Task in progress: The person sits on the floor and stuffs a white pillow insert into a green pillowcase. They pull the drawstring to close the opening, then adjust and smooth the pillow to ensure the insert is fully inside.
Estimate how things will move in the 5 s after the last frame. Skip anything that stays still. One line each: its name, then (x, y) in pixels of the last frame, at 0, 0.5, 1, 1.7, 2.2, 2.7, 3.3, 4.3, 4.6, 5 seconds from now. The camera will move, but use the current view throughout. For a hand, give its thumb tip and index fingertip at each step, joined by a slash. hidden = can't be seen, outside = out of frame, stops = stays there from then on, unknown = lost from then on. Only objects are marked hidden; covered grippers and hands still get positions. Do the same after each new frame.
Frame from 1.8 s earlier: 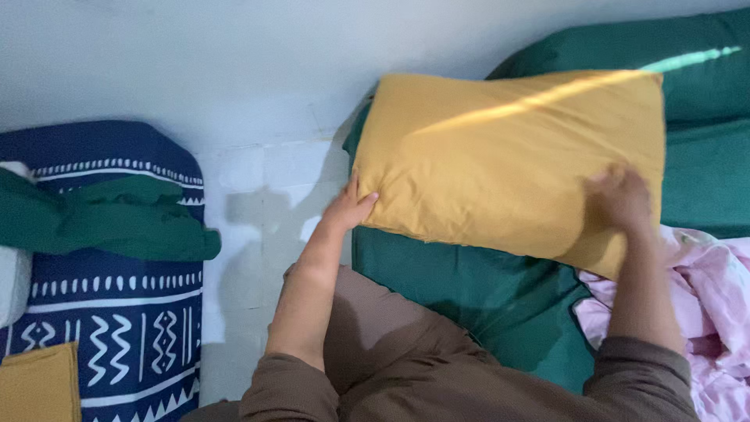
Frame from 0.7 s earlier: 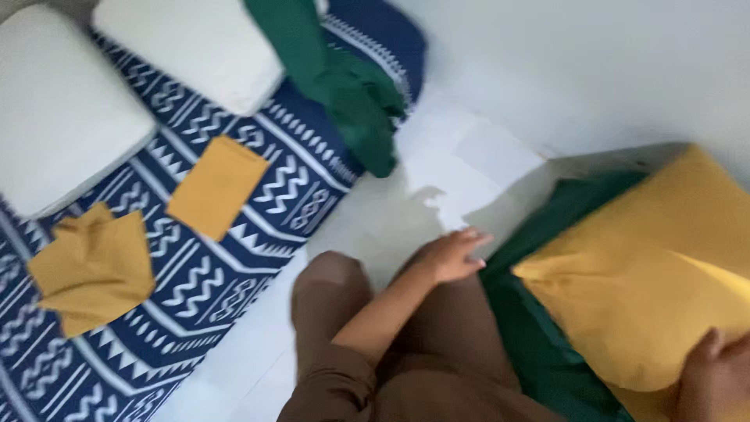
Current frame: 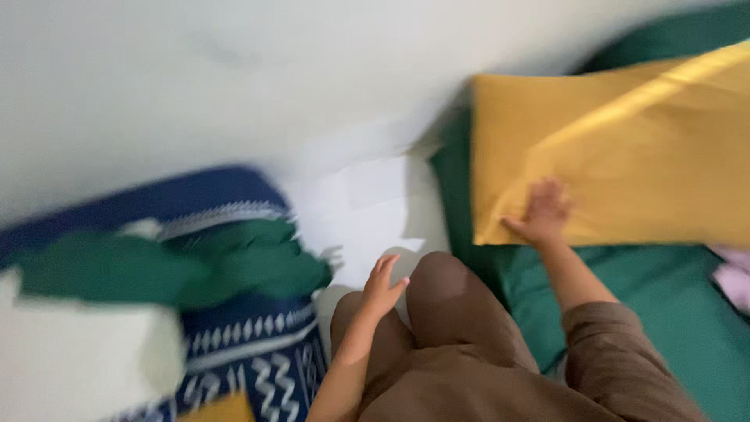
yellow pillow: (621, 158) (624, 149) (648, 133) (648, 133) (648, 133) (614, 178) (641, 200) (517, 255) stops
green bolster pillow with drawstring cover: (680, 35) (680, 35) (680, 35) outside outside outside outside outside (621, 304) (330, 388)
left hand: (406, 278)/(397, 254) (533, 200)/(528, 160) (552, 199)/(574, 175) (536, 204)/(553, 184) (536, 203)/(553, 173) (533, 213)/(541, 180) (497, 232)/(497, 243) (474, 327)/(471, 324) (479, 349)/(478, 316) (315, 394)/(340, 374)
right hand: (503, 219)/(535, 181) (520, 280)/(558, 261) (559, 229)/(556, 230) (629, 90)/(635, 86) outside outside outside/(684, 421) outside (635, 321)/(668, 321) (353, 366)/(358, 335)

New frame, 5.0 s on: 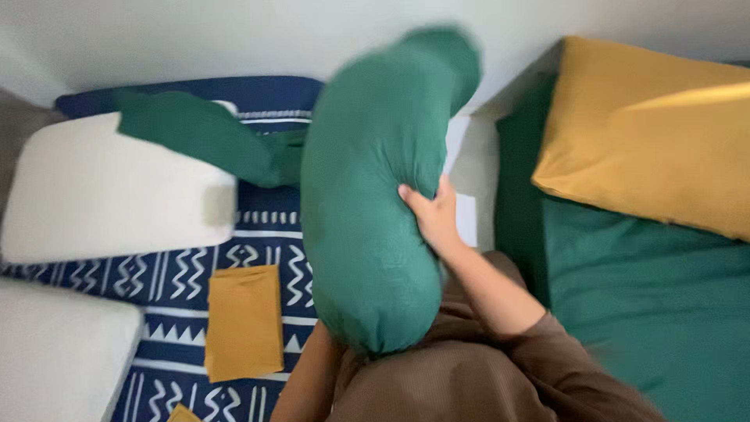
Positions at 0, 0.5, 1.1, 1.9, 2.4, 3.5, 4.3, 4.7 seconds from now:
green bolster pillow with drawstring cover: (381, 188) (377, 181) (387, 188) (408, 181) (406, 183) (411, 188) stops
left hand: (347, 233)/(372, 233) (356, 211)/(360, 209) (388, 261)/(357, 229) (425, 256)/(399, 218) (422, 252)/(412, 230) (416, 235)/(422, 241) (427, 254)/(422, 249) (408, 252)/(409, 256)
right hand: (403, 188)/(415, 166) (454, 237)/(456, 195) (465, 219)/(458, 191) (429, 250)/(433, 232) (438, 253)/(444, 252) (459, 245)/(460, 244) (457, 240)/(460, 239) (445, 252)/(454, 235)

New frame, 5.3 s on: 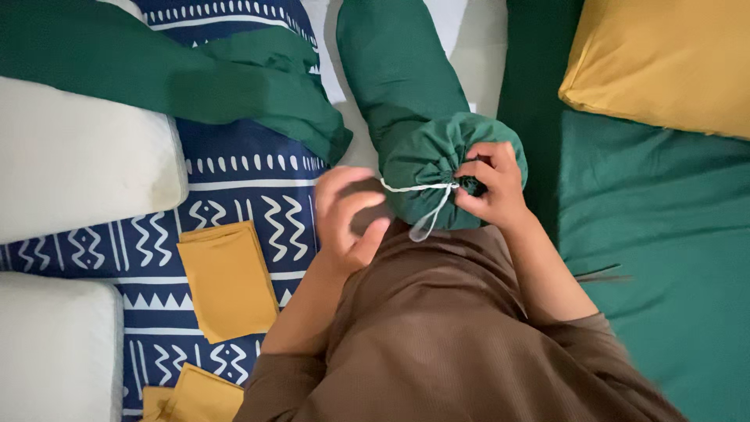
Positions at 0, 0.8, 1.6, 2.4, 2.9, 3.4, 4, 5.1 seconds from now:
left hand: (390, 215)/(384, 197) (433, 173)/(454, 153) (436, 186)/(451, 178) (432, 193)/(442, 183) (437, 195)/(424, 188) (441, 197)/(440, 192) (439, 188)/(436, 184) (439, 184)/(434, 181)
right hand: (459, 190)/(462, 174) (454, 190)/(455, 181) (509, 194)/(502, 199) (469, 198)/(458, 185) (479, 198)/(468, 196) (456, 206)/(458, 193) (548, 172)/(549, 166) (554, 180)/(542, 196)

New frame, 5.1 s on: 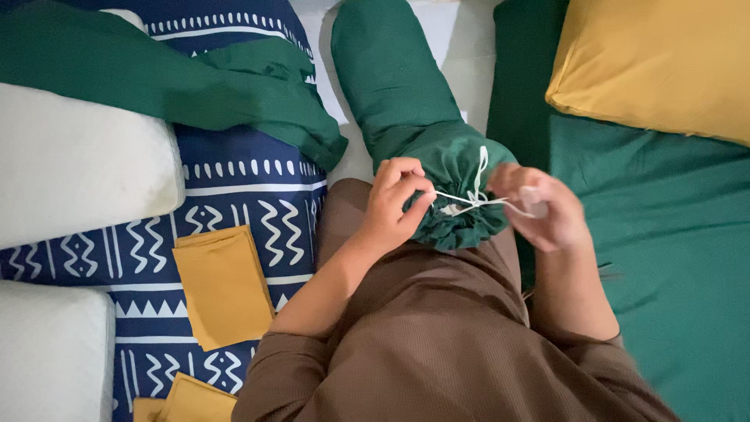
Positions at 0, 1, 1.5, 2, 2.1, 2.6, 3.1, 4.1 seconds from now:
green bolster pillow with drawstring cover: (410, 121) (424, 136) (423, 120) (418, 107) (419, 103) (415, 103) (414, 97) (400, 119)
left hand: (431, 195)/(426, 192) (377, 77)/(391, 80) (383, 149)/(374, 131) (431, 197)/(446, 166) (430, 185)/(444, 152) (436, 175)/(449, 151) (433, 171)/(438, 161) (382, 191)/(373, 190)
right hand: (540, 189)/(530, 204) (452, 213)/(450, 212) (527, 146)/(519, 145) (510, 201)/(497, 218) (493, 236)/(486, 244) (451, 187)/(446, 183) (463, 180)/(463, 153) (487, 173)/(507, 164)

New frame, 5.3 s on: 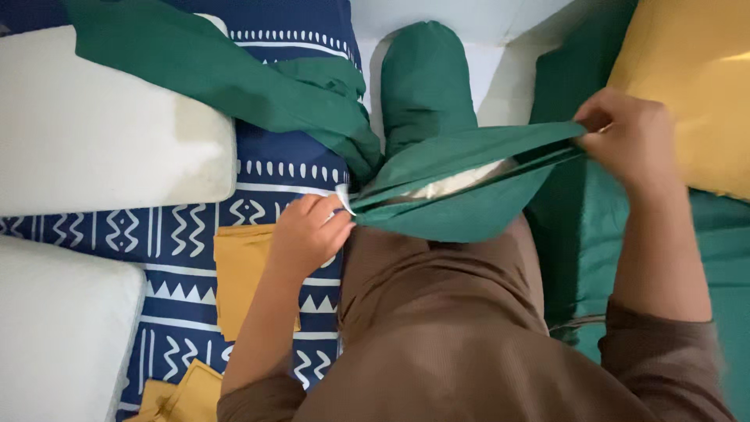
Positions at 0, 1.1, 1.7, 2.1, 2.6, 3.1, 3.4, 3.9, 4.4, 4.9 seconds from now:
green bolster pillow with drawstring cover: (436, 141) (426, 165) (424, 155) (210, 163) (264, 67) (410, 84) (429, 137) (423, 118) (426, 125) (421, 109)
left hand: (351, 226)/(347, 217) (453, 273)/(467, 263) (389, 234)/(379, 209) (317, 161)/(297, 134) (301, 18)/outside unknown
right hand: (574, 130)/(578, 121) (494, 192)/(495, 186) (490, 180)/(480, 185) (415, 111)/(433, 92) (401, 107)/(397, 98) (474, 105)/(474, 91) (509, 133)/(511, 117) (503, 177)/(488, 156) (468, 176)/(479, 149) (457, 184)/(454, 165)

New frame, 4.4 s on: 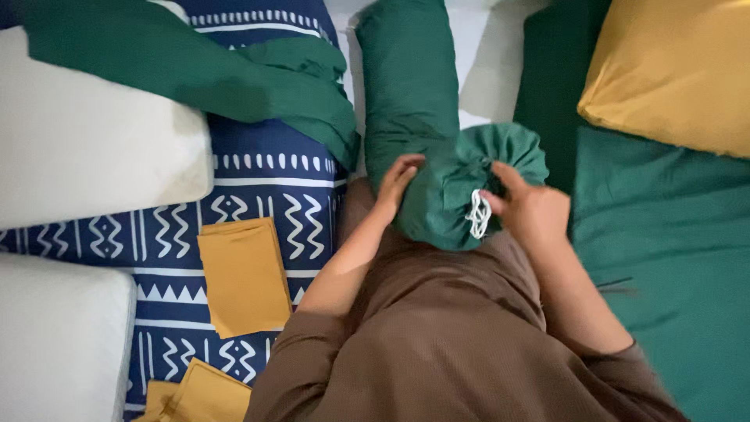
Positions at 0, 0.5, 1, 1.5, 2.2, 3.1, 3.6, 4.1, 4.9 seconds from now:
green bolster pillow with drawstring cover: (428, 135) (424, 130) (426, 135) (425, 135) (424, 140) (422, 143) (423, 147) (428, 154) (425, 145)
left hand: (421, 171)/(424, 157) (430, 210)/(438, 188) (434, 210)/(438, 202) (431, 216)/(433, 208) (392, 181)/(397, 177) (440, 226)/(425, 222) (420, 208)/(407, 214) (393, 187)/(378, 187) (424, 247)/(416, 248)
right hand: (477, 194)/(489, 165) (467, 209)/(464, 191) (460, 233)/(459, 213) (491, 196)/(475, 200) (449, 221)/(455, 216) (551, 171)/(540, 190) (647, 145)/(614, 137) (494, 243)/(513, 219) (534, 219)/(520, 210)

